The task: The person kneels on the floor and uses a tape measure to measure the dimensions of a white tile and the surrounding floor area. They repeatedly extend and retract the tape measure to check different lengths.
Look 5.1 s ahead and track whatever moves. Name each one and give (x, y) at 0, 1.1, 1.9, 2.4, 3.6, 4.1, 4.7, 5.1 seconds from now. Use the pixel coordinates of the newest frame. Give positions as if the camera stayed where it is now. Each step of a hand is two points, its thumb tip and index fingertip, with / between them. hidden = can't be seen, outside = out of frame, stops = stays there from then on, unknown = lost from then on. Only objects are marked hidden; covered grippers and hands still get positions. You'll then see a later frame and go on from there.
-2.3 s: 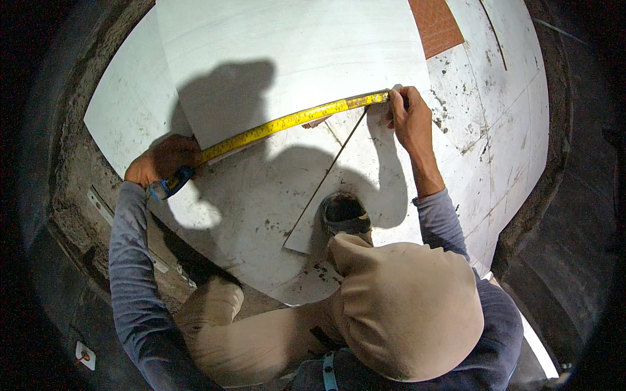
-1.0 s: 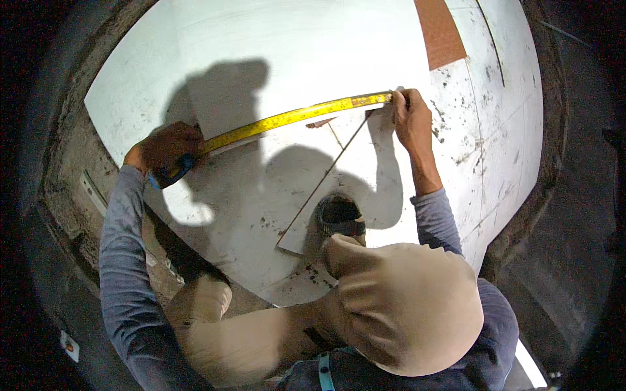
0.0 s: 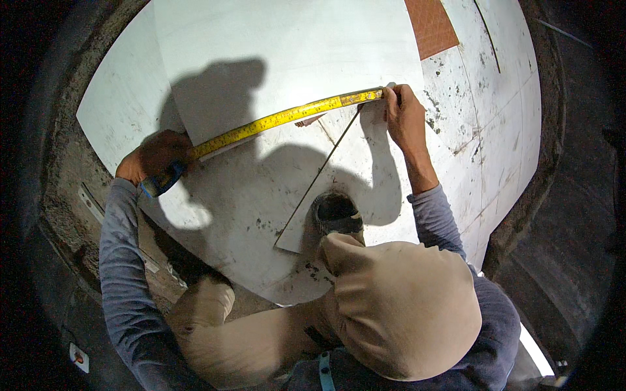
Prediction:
blue tape measure with yellow blade: (163, 180) (134, 204) (113, 236) (166, 292) (272, 196) (259, 174) (253, 173) (269, 173)
large white tile: (286, 52) (286, 52) (286, 52) (286, 52) (313, 34) (297, 26) (288, 22) (282, 29)
left hand: (186, 164)/(183, 159) (157, 178)/(155, 190) (108, 197)/(117, 204) (148, 247)/(162, 251) (242, 165)/(249, 155) (226, 151)/(231, 144) (217, 154)/(222, 145) (233, 151)/(239, 143)
right hand: (388, 86)/(391, 91) (407, 136)/(414, 128) (386, 151)/(413, 132) (382, 152)/(409, 131) outside outside outside outside

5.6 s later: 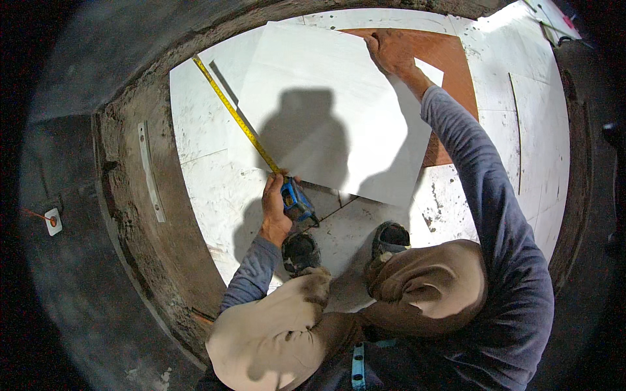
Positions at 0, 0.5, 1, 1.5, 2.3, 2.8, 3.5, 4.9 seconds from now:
blue tape measure with yellow blade: (295, 200) (287, 197) (276, 189) (278, 185) (273, 184) (275, 183) (257, 179) (257, 122)
large white tile: (337, 105) (329, 111) (328, 116) (330, 120) (332, 117) (330, 119) (338, 122) (355, 122)
left hand: (280, 173)/(287, 169) (271, 169)/(279, 166) (260, 160)/(269, 158) (264, 155)/(272, 154) (264, 153)/(272, 154) (268, 152)/(275, 152) (249, 147)/(259, 146) (271, 94)/(279, 98)
right hand: (367, 36)/(378, 36) (377, 42)/(387, 39) (395, 56)/(402, 56) (409, 65)/(418, 65) (423, 84)/(430, 83) (422, 85)/(432, 86) (438, 122)/(446, 120) (438, 177)/(436, 195)

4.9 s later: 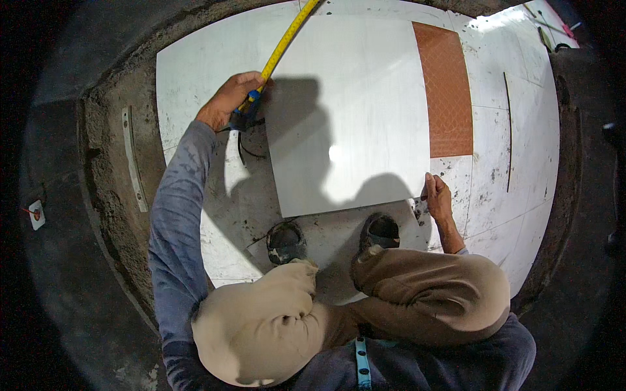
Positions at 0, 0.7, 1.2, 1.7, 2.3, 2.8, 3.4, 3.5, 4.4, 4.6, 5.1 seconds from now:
blue tape measure with yellow blade: (246, 109) (240, 104) (265, 205) (301, 219) (358, 218) (351, 139) (244, 116) (244, 115) (243, 113) (249, 119) (255, 124)
silver spirit level: (132, 159) (132, 159) (132, 159) (132, 159) (132, 159) (132, 159) (134, 160) (135, 160) (71, 173) (73, 168) (78, 173)
left hand: (261, 79)/(270, 85) (258, 79)/(262, 85) (288, 188)/(285, 190) (308, 191)/(313, 195) (306, 193)/(314, 193) (212, 179)/(221, 174) (145, 169)/(142, 172) (145, 169)/(142, 171) (95, 172)/(95, 177) stops
right hand: (429, 174)/(425, 191) (427, 174)/(425, 187) (454, 174)/(432, 178) (396, 197)/(377, 164) (361, 231)/(348, 204) (353, 153)/(342, 137) (241, 129)/(235, 107) (241, 129)/(236, 107) (239, 127)/(235, 113) (248, 130)/(244, 115) (256, 136)/(248, 124)

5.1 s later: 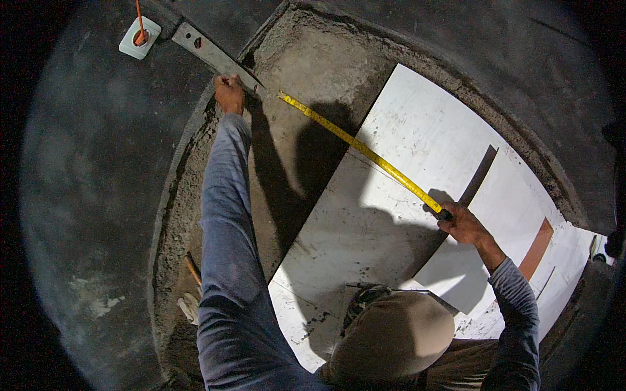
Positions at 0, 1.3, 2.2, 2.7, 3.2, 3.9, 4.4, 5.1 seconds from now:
blue tape measure with yellow blade: (444, 215) (429, 169) (428, 166) (421, 162) (405, 161) (404, 162) stops
right hand: (441, 225)/(435, 207) (423, 175)/(425, 158) (420, 171)/(423, 154) (414, 168)/(417, 151) (401, 168)/(404, 150) stops

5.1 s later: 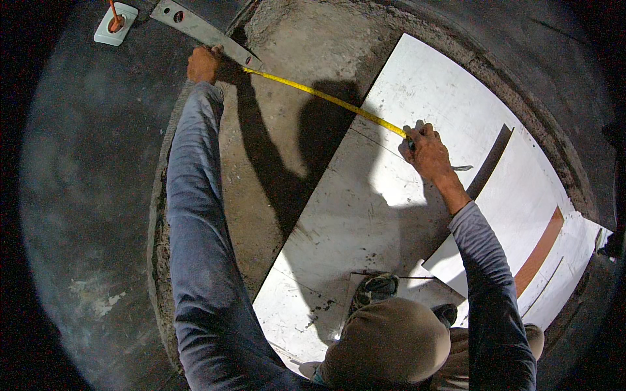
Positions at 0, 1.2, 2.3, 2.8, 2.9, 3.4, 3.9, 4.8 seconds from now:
blue tape measure with yellow blade: (410, 142) (410, 141) (489, 146) (515, 181) (516, 186) (506, 175) (528, 189) (527, 223)
silver spirit level: (206, 33) (206, 36) (211, 35) (211, 33) (210, 34) (205, 31) (209, 35) (206, 48)
left hand: (220, 48)/(210, 53) (212, 49)/(205, 56) (218, 49)/(209, 52) (223, 47)/(213, 52) (223, 47)/(212, 53) (222, 44)/(210, 52) (223, 41)/(210, 54) (175, 39)/(162, 51)
right hand: (406, 149)/(408, 129) (406, 147)/(409, 130) (493, 157)/(486, 138) (517, 191)/(512, 178) (517, 195)/(513, 180) (509, 187)/(503, 166) (530, 199)/(525, 185) (528, 231)/(527, 216)

